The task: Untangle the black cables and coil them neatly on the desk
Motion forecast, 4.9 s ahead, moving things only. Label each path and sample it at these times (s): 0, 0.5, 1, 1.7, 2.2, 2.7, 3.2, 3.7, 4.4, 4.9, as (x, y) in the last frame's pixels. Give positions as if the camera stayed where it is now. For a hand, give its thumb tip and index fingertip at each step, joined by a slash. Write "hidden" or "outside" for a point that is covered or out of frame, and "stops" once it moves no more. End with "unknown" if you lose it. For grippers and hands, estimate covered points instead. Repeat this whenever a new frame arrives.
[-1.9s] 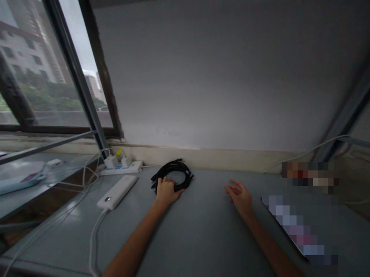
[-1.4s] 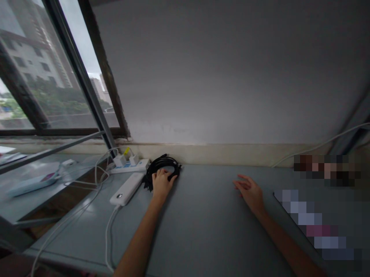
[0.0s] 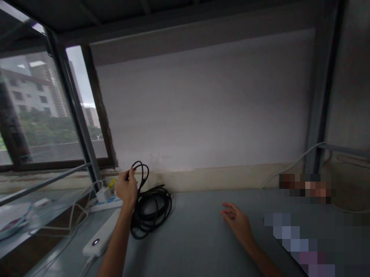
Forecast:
black HDMI cable: (139, 175) (141, 166) (161, 168) (176, 162) (179, 177) (177, 183) (161, 173) (169, 182) (180, 187) (179, 172)
left hand: (131, 169)/(132, 170) (133, 153)/(139, 153) (143, 154)/(151, 148) (111, 161)/(117, 160) (140, 159)/(139, 159) (175, 162)/(181, 163) (170, 167)/(176, 163) (154, 172)/(163, 174) (170, 165)/(171, 155) (171, 161)/(163, 174)
right hand: (222, 209)/(222, 205) (217, 212)/(217, 210) (175, 175)/(170, 167) (221, 148)/(206, 149) (220, 153)/(208, 151) (184, 172)/(181, 170) (166, 187)/(164, 182) (172, 171)/(173, 157) (177, 169)/(184, 184) (182, 164)/(188, 180)

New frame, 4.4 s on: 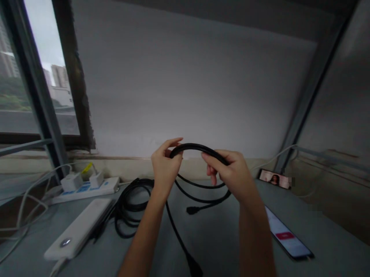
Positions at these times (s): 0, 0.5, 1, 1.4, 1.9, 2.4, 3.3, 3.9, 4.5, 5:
black HDMI cable: (198, 175) (206, 159) (215, 159) (211, 151) (193, 147) (189, 153) (193, 164) (180, 169) (182, 177) (187, 167)
left hand: (181, 150)/(183, 139) (181, 145)/(173, 160) (194, 153)/(190, 166) (207, 161)/(210, 185) (191, 152)/(196, 159) (167, 150)/(171, 147) (181, 142)/(186, 146) (174, 146)/(174, 152) (174, 143)/(173, 146) (174, 148)/(173, 148)
right hand: (201, 154)/(208, 172) (209, 148)/(214, 167) (222, 145)/(233, 171) (217, 155)/(230, 184) (199, 162)/(214, 183) (194, 152)/(214, 126) (202, 143)/(201, 137) (191, 148)/(197, 145) (187, 153)/(187, 161) (197, 143)/(196, 146)

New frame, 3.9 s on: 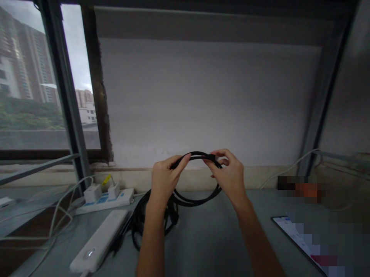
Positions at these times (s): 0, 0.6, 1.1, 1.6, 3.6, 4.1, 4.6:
black HDMI cable: (197, 178) (199, 186) (202, 176) (206, 172) (213, 204) stops
left hand: (188, 156)/(188, 161) (188, 153)/(186, 155) (188, 158)/(186, 158) (190, 151)/(191, 159) (182, 174)/(177, 181) (167, 190)/(166, 207) unknown
right hand: (204, 157)/(210, 154) (201, 163)/(202, 170) (210, 152)/(209, 155) (221, 146)/(211, 148) (209, 180)/(207, 179) (171, 205)/(170, 197) (158, 194)/(159, 190)

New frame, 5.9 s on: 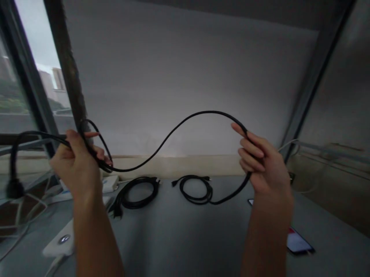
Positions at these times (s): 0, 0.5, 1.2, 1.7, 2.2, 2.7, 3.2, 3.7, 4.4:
black HDMI cable: (165, 142) (177, 168) (168, 168) (156, 176) (131, 176) (144, 158) (165, 156) (192, 152) (172, 146)
left hand: (69, 128)/(101, 135) (144, 135)/(149, 149) (151, 128)/(162, 143) (167, 137)/(175, 160) (149, 149)/(160, 148) (157, 156)/(167, 152) (150, 146)/(157, 134) (174, 140)/(172, 134) (146, 135)/(152, 143)
right hand: (247, 131)/(231, 126) (206, 135)/(196, 125) (185, 148)/(178, 145) (162, 161)/(157, 157) (170, 157)/(170, 148) (172, 154)/(170, 133) (178, 149)/(177, 128) (210, 138)/(208, 156) (184, 149)/(190, 134)

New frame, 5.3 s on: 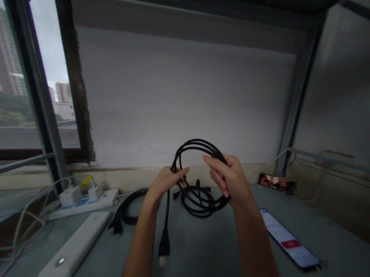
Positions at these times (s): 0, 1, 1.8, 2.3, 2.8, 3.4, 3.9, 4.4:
black HDMI cable: (200, 174) (195, 158) (191, 175) (187, 178) (183, 185) (194, 184) (196, 186) (200, 199)
left hand: (191, 166)/(187, 179) (172, 155)/(175, 147) (181, 157)/(183, 156) (180, 153)/(182, 160) (165, 147)/(159, 173) (179, 152)/(185, 167) (183, 173)/(184, 175) (182, 193)/(185, 189)
right hand: (201, 155)/(217, 175) (198, 159)/(207, 139) (199, 150)/(199, 145) (195, 155)/(197, 151) (188, 163)/(188, 168) (198, 154)/(199, 151) (201, 171)/(200, 166) (207, 189)/(202, 182)

